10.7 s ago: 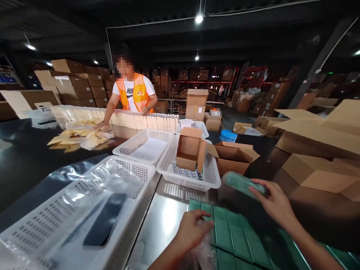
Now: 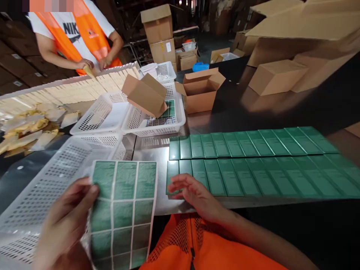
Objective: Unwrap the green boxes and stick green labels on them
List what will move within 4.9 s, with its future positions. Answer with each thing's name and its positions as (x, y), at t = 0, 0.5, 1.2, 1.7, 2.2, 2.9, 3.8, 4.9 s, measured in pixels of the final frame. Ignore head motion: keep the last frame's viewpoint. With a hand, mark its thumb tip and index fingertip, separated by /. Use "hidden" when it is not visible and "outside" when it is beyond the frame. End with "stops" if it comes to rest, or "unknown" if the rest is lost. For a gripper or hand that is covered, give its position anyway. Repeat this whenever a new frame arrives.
sheet of green labels: (122, 214) (168, 190) (153, 183) (155, 183) (158, 189) (157, 200) (152, 213) (156, 217)
green label: (146, 180) (186, 165) (169, 165) (171, 167) (174, 174) (170, 191) (170, 174) (172, 178)
green label: (125, 180) (172, 160) (159, 162) (159, 165) (162, 170) (158, 192) hidden hidden
green label: (103, 179) (160, 155) (146, 158) (146, 161) (149, 166) (145, 191) hidden hidden
green label: (143, 211) (180, 191) (164, 188) (167, 188) (169, 194) hidden hidden hidden
green label: (123, 214) (168, 185) (152, 185) (154, 185) (157, 190) hidden hidden hidden
left hand: (102, 187)/(97, 183) (158, 160)/(158, 154) (152, 160)/(152, 155) (151, 162)/(150, 157) (150, 161)/(146, 156) (142, 186)/(139, 187) (154, 183)/(154, 190) (170, 186)/(166, 198)
right hand: (182, 190)/(171, 183) (183, 167)/(191, 157) (173, 160)/(180, 154) (174, 161)/(180, 158) (178, 166)/(184, 178) (171, 187)/(170, 174) (176, 163)/(176, 164) (175, 169)/(174, 161)

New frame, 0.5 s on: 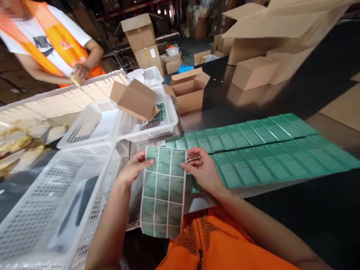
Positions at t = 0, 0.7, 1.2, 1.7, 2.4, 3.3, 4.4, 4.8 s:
sheet of green labels: (163, 192) (148, 188) (150, 187) (153, 192) (154, 205) (150, 220) (155, 223) (156, 225)
green label: (178, 163) (161, 166) (163, 168) (167, 174) (166, 192) (163, 175) (166, 179) (167, 181)
green label: (164, 160) (151, 166) (152, 168) (155, 173) (154, 196) hidden hidden hidden
green label: (151, 158) (138, 164) (138, 166) (141, 171) (140, 198) hidden hidden hidden
green label: (176, 190) (160, 191) (162, 189) (165, 196) hidden hidden hidden hidden
green label: (163, 187) (147, 190) (149, 189) (152, 194) hidden hidden hidden hidden
left hand: (149, 163)/(150, 158) (143, 164)/(144, 159) (143, 166)/(142, 162) (142, 166)/(137, 161) (137, 194)/(133, 195) (149, 188)/(150, 195) (167, 188)/(163, 201) (166, 189)/(160, 201)
right hand: (175, 165)/(182, 155) (164, 160)/(171, 154) (165, 161)/(171, 157) (170, 165)/(178, 177) (167, 188)/(164, 176) (168, 163)/(169, 164) (169, 170)/(167, 162) (170, 170)/(168, 158)

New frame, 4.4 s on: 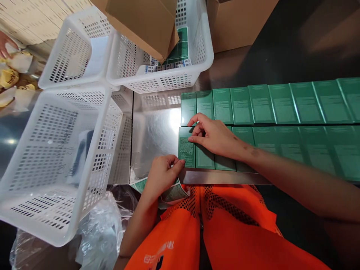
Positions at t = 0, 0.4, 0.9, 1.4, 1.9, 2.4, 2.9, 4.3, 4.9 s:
sheet of green labels: (168, 193) (169, 194) (171, 187) (172, 175) (171, 178) (169, 166) (182, 163) (178, 164) (184, 178)
green label: hidden hidden (168, 179) (179, 162) (178, 167) (203, 156) (189, 112) stops
green label: hidden hidden hidden (157, 163) (160, 170) (149, 156) (172, 144) (167, 145) (186, 164)
green label: hidden hidden hidden hidden hidden (179, 181) (188, 177) (188, 177) hidden
green label: hidden hidden hidden hidden hidden (162, 180) (174, 172) (173, 174) hidden
left hand: (184, 160)/(178, 172) (184, 160)/(175, 172) (150, 143)/(150, 166) (171, 166)/(167, 159) (163, 155)/(161, 154) (147, 129)/(146, 145) (183, 119)/(182, 128) (168, 117)/(161, 134) (181, 154)/(179, 154)
right hand: (190, 139)/(190, 129) (190, 139)/(192, 123) (181, 176)/(183, 150) (189, 161)/(193, 148) (187, 159)/(186, 159) (209, 141)/(210, 141) (190, 99)/(192, 100) (195, 101)/(199, 94) (185, 159)/(188, 150)

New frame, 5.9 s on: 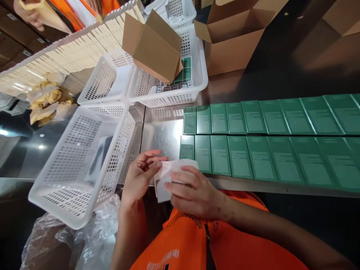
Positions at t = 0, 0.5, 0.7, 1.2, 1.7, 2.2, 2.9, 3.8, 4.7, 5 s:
sheet of green labels: (172, 178) (183, 204) (188, 208) (191, 205) (193, 204) (186, 178) (182, 154) (178, 161) (192, 171) (192, 171)
green label: (198, 159) (208, 159) (206, 157) stops
green label: hidden hidden hidden hidden hidden hidden (205, 161) (208, 201) (205, 121) (203, 122)
green label: hidden hidden hidden hidden hidden hidden (187, 162) (175, 154) (197, 154) (197, 155)
left hand: (163, 162)/(159, 153) (184, 167)/(186, 163) (197, 167)/(192, 177) (196, 164)/(191, 174) (196, 164)/(193, 173) (167, 143)/(168, 153) (172, 158)/(151, 132) (168, 141)/(163, 142) (198, 127)/(197, 135) (197, 128)/(196, 135)
right hand: (173, 197)/(175, 204) (211, 147)/(219, 149) (206, 146)/(212, 148) (204, 145)/(207, 146) (205, 146)/(208, 149) (200, 174)/(204, 150) (208, 154)/(204, 145) (242, 205)/(228, 210) (207, 111)/(207, 111) (207, 113)/(205, 113)

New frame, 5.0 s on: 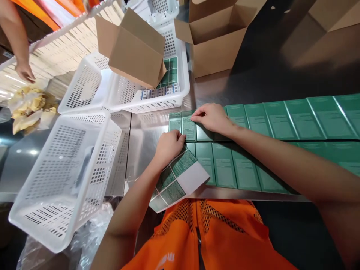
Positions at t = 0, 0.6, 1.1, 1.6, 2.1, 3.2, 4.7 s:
sheet of green labels: (177, 180) (175, 182) (172, 180) (175, 187) (168, 206) (188, 222) (171, 191)
green label: (183, 163) (179, 165) (169, 168) (174, 171) (212, 184) (205, 168) (204, 157)
left hand: (183, 135)/(181, 141) (183, 139)/(180, 145) (149, 135)/(155, 142) (153, 137)/(156, 158) (165, 150)/(175, 166) (199, 175)/(194, 182) (169, 156)/(172, 150)
right hand: (192, 118)/(190, 118) (191, 119)/(195, 109) (180, 139)/(187, 125) (188, 168)/(180, 167) (221, 180)/(222, 183) (207, 155)/(207, 157) (181, 175)/(176, 175)

